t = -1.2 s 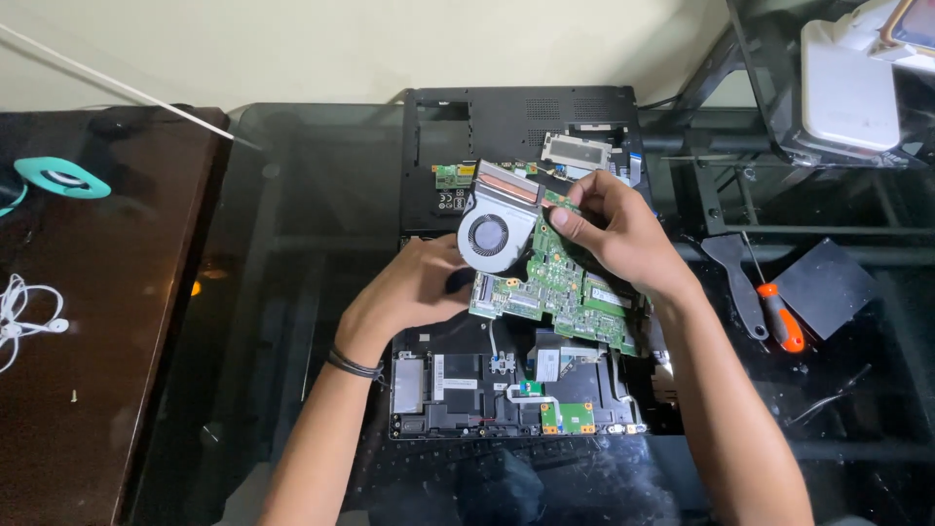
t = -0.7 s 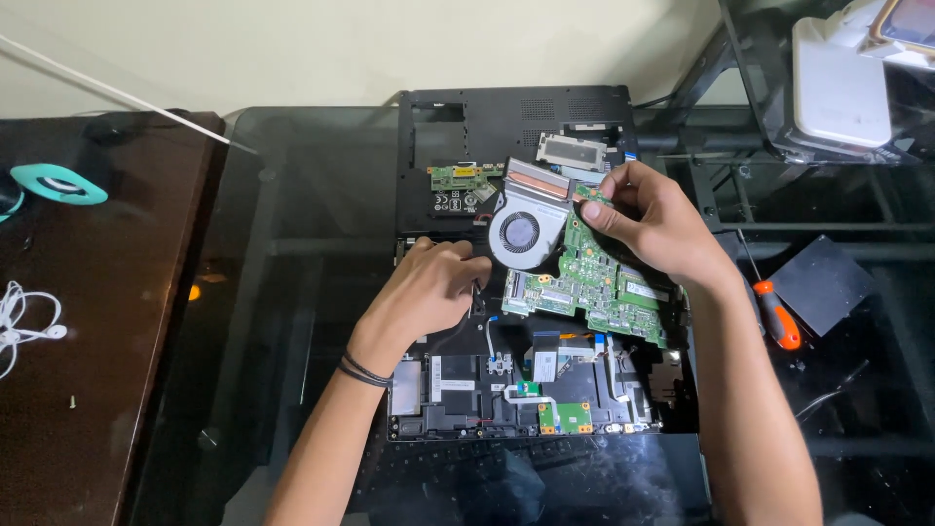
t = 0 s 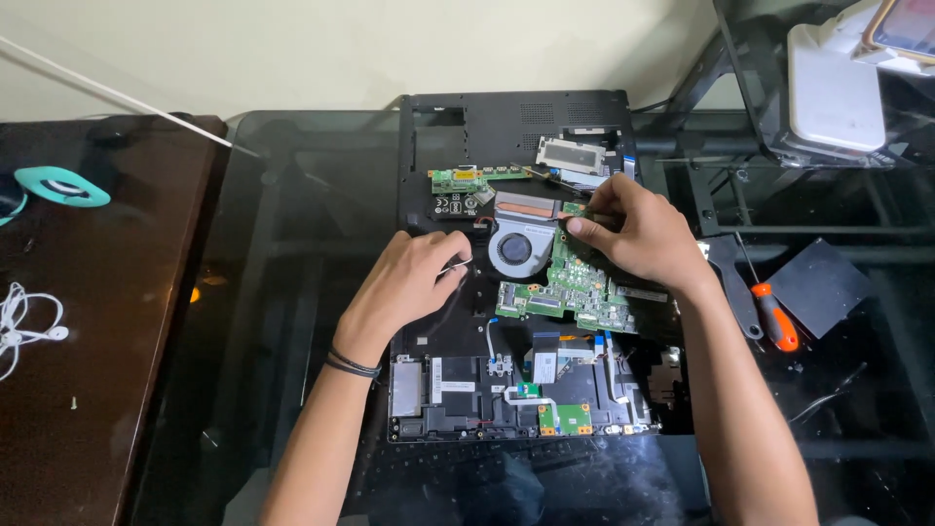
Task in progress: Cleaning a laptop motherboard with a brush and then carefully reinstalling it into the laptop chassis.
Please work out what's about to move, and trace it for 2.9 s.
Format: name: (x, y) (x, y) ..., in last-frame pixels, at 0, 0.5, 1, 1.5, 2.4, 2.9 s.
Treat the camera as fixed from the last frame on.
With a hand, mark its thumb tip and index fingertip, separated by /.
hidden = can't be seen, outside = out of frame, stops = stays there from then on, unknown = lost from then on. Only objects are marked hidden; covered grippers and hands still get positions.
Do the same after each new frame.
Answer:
green laptop motherboard with cooling fan: (574, 266) (554, 292) (558, 290) (571, 306) (521, 321) (515, 306)
thin black and white laptop wires: (457, 264) (451, 256) (455, 256) (451, 249) (450, 247) hidden
left hand: (457, 268)/(464, 265) (449, 255)/(448, 262) (458, 255)/(472, 243) (457, 242)/(464, 249) (449, 245)/(457, 240) (469, 319)/(461, 307)
right hand: (571, 224)/(595, 212) (543, 251)/(565, 229) (548, 249)/(566, 225) (560, 267)/(571, 246) (513, 282)/(520, 252) (511, 266)/(520, 242)

